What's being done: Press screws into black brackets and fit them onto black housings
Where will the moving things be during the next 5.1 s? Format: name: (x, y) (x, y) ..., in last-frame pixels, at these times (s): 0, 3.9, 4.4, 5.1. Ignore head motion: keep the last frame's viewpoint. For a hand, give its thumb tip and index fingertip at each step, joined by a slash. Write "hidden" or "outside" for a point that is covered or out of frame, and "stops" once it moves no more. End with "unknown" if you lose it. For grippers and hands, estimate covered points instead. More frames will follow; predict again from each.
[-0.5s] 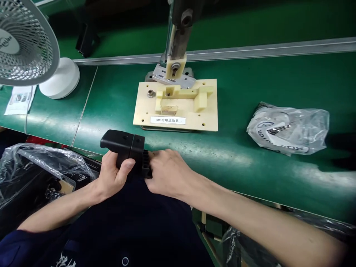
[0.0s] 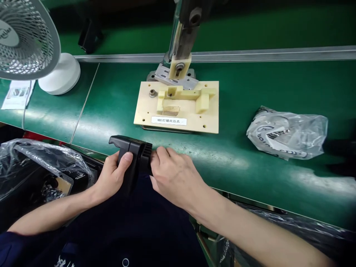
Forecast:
black plastic housing: hidden hidden (107, 124) (112, 138)
black ribbed bracket: hidden outside (289, 153) (154, 147)
right hand: (158, 163)/(154, 161) outside unknown

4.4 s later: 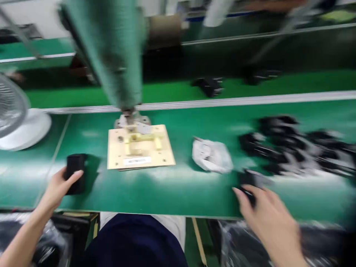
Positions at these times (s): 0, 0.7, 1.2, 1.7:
black plastic housing: (75, 173) (80, 190) (81, 211) (81, 204)
black ribbed bracket: (205, 171) (120, 192) (97, 195) (100, 212)
left hand: (83, 170)/(77, 172) (76, 181)/(83, 184) (83, 193)/(85, 207) (86, 203)/(82, 216)

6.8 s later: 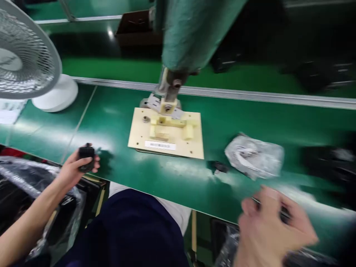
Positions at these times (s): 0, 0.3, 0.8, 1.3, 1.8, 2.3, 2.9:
black ribbed bracket: (86, 158) (103, 147) (114, 156) (125, 163) (190, 164) (163, 127) (168, 129)
black knob screw: (278, 211) (219, 182) (146, 178) (127, 180) (180, 174) (157, 130) (157, 130)
left hand: (95, 152)/(96, 148) (109, 143)/(106, 138) (114, 155)/(117, 151) (119, 169)/(120, 156) (135, 194)/(139, 176) (130, 197)/(135, 185) (139, 161)/(152, 156)
right hand: (259, 182)/(255, 185) (224, 183)/(220, 171) (148, 185)/(146, 170) (130, 182)/(132, 169) (206, 166)/(196, 152) (159, 135)/(155, 122) (203, 142)/(199, 136)

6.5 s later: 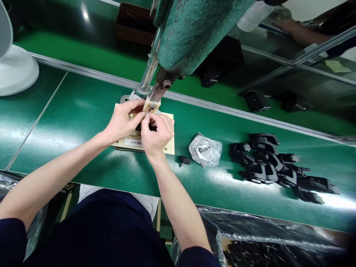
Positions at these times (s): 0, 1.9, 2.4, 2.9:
left hand: (144, 112)/(150, 105) (145, 112)/(144, 96) (136, 120)/(136, 105) (98, 158)/(97, 146)

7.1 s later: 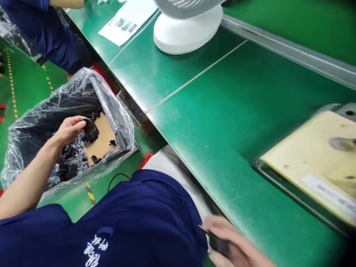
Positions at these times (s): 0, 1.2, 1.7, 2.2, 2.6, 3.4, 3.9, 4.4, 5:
black ribbed bracket: (90, 131) outside outside outside stops
left hand: (91, 123)/(91, 124) outside (231, 256)/outside (247, 205)/(280, 213) (256, 211)/(280, 215) outside outside outside outside

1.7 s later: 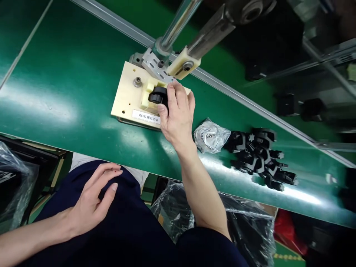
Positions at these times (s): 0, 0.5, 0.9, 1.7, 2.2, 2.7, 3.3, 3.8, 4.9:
black ribbed bracket: (162, 95) (172, 101) stops
small metal washer: hidden hidden (221, 141) (161, 169) (152, 163) (151, 165) (150, 159) (172, 114) (172, 75)
left hand: (114, 183)/(125, 172) (116, 143)/(125, 136) (117, 144)/(125, 137) (163, 168)/(162, 173) (150, 162)/(147, 168) (153, 163)/(150, 168) (149, 156)/(148, 165) (153, 117)/(156, 117) (178, 72)/(173, 62)
right hand: (156, 102)/(160, 83) (211, 138)/(210, 140) (223, 139)/(221, 139) (161, 174)/(158, 173) (159, 166)/(157, 165) (153, 164)/(152, 169) (153, 163)/(150, 161) (171, 119)/(165, 121) (179, 76)/(169, 77)

